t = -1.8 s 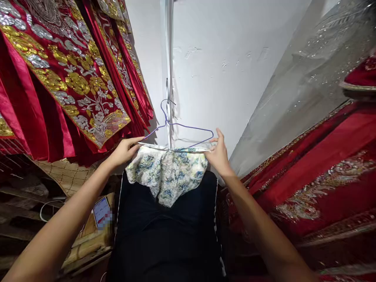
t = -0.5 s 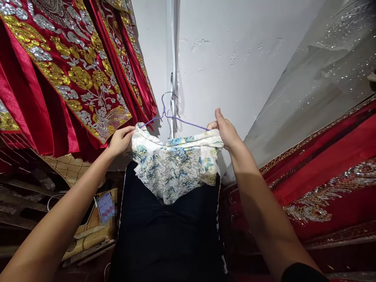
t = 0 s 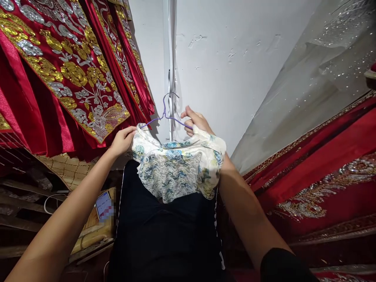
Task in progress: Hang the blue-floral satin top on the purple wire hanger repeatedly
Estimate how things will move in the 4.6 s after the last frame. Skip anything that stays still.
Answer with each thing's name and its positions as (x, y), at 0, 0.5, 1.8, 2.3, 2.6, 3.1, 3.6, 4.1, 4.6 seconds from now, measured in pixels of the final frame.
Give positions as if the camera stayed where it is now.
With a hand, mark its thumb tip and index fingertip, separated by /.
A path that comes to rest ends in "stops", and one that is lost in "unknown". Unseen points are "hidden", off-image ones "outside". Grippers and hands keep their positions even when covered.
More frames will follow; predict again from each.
blue-floral satin top: (176, 166) (173, 163) (138, 170) (167, 162) (163, 161) (161, 162) (172, 158) (162, 158) (168, 161)
left hand: (136, 134)/(140, 132) (135, 137)/(138, 133) (148, 134)/(155, 129) (153, 168)/(152, 167) (153, 175)/(155, 173) (150, 176)/(145, 172) (168, 183)/(166, 184) (165, 179)/(163, 183) (165, 134)/(164, 136)

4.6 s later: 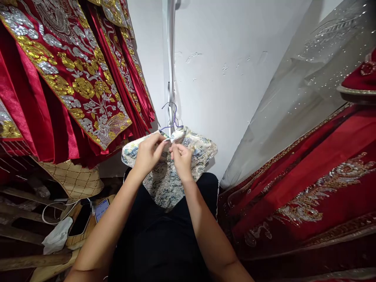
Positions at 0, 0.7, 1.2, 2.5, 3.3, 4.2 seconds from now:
blue-floral satin top: (169, 166) (178, 167) (178, 176) (161, 184) (164, 179) (163, 181)
purple wire hanger: (170, 129) (170, 129) (170, 129) (170, 129) (188, 135) (185, 138)
left hand: (166, 141)/(165, 142) (164, 173)/(164, 176) (190, 171)/(191, 174) (136, 179)/(132, 182) (142, 164)/(144, 165) (155, 156)/(158, 156)
right hand: (173, 146)/(171, 154) (176, 169)/(180, 178) (197, 157)/(178, 162) (182, 155)/(185, 160) (180, 160)/(181, 164) (168, 165)/(170, 170)

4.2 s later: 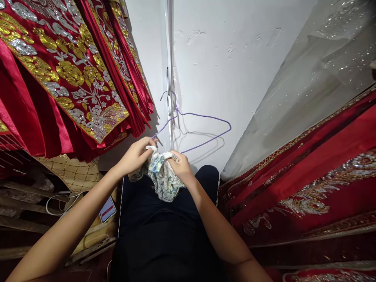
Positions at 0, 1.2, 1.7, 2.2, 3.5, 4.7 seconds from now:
blue-floral satin top: (162, 174) (170, 163) (177, 162) (176, 159) (153, 177) (169, 160)
purple wire hanger: (185, 127) (174, 128) (172, 124) (172, 125) (139, 147) (162, 125)
left hand: (154, 149)/(157, 149) (144, 132)/(146, 130) (143, 127)/(145, 129) (134, 132)/(135, 133) (130, 140)/(135, 136) (152, 146)/(149, 150)
right hand: (168, 158)/(170, 162) (200, 141)/(202, 134) (210, 131)/(199, 139) unknown

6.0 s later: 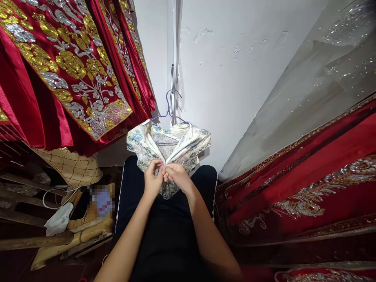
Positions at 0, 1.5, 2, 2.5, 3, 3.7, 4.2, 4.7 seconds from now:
blue-floral satin top: (169, 155) (160, 150) (177, 163) (172, 175) (158, 169) (166, 170) (161, 171) (162, 170)
purple wire hanger: (168, 125) (168, 125) (168, 125) (168, 125) (168, 125) (182, 128) stops
left hand: (164, 167)/(162, 162) (108, 130)/(112, 135) (159, 159)/(158, 163) (167, 153)/(175, 146) (144, 172)/(139, 177) (135, 156)/(138, 156) (133, 157)/(134, 160) (141, 144)/(147, 142)
right hand: (164, 169)/(163, 174) (165, 156)/(164, 161) (167, 170)/(168, 176) unknown

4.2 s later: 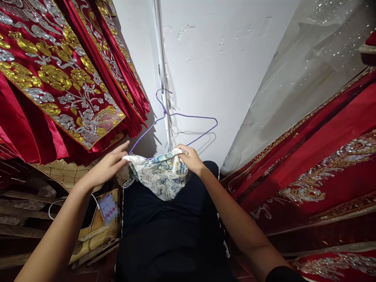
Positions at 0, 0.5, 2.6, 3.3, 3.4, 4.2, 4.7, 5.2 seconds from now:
blue-floral satin top: (160, 172) (160, 172) (172, 156) (152, 206) (141, 218) (162, 151) (159, 157) (161, 157)
purple wire hanger: (172, 129) (170, 129) (160, 122) (127, 159) (124, 172) (158, 114) (162, 125) (164, 124)
left hand: (130, 162)/(132, 165) (136, 148)/(142, 145) (133, 133)/(135, 137) (142, 133)/(149, 141) (151, 144)/(162, 152) (139, 148)/(137, 146) (146, 163)/(146, 166) (148, 165)/(155, 163)
right hand: (180, 155)/(176, 155) (177, 155)/(174, 155) (213, 135)/(197, 135) (169, 172)/(157, 164) (166, 154)/(162, 143) (195, 124)/(201, 134) (180, 157)/(178, 162) (160, 170)/(161, 179)

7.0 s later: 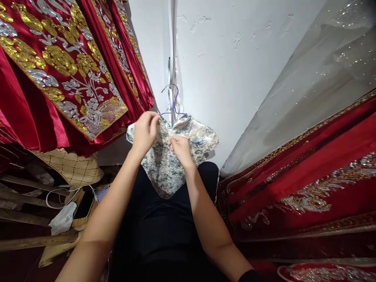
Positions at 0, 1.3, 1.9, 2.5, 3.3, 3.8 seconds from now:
blue-floral satin top: (170, 153) (175, 166) (186, 178) (160, 166) (167, 167) (167, 163)
purple wire hanger: (173, 119) (173, 119) (173, 119) (173, 119) (185, 126) (179, 126)
left hand: (157, 118)/(159, 119) (181, 158)/(180, 163) (176, 173)/(165, 181) (136, 157)/(132, 160) (144, 147)/(136, 153) (149, 129)/(155, 124)
right hand: (171, 138)/(169, 146) (179, 153)/(177, 158) (197, 163)/(194, 162) (180, 139)/(184, 145) (190, 148)/(190, 151) (201, 146)/(204, 130)

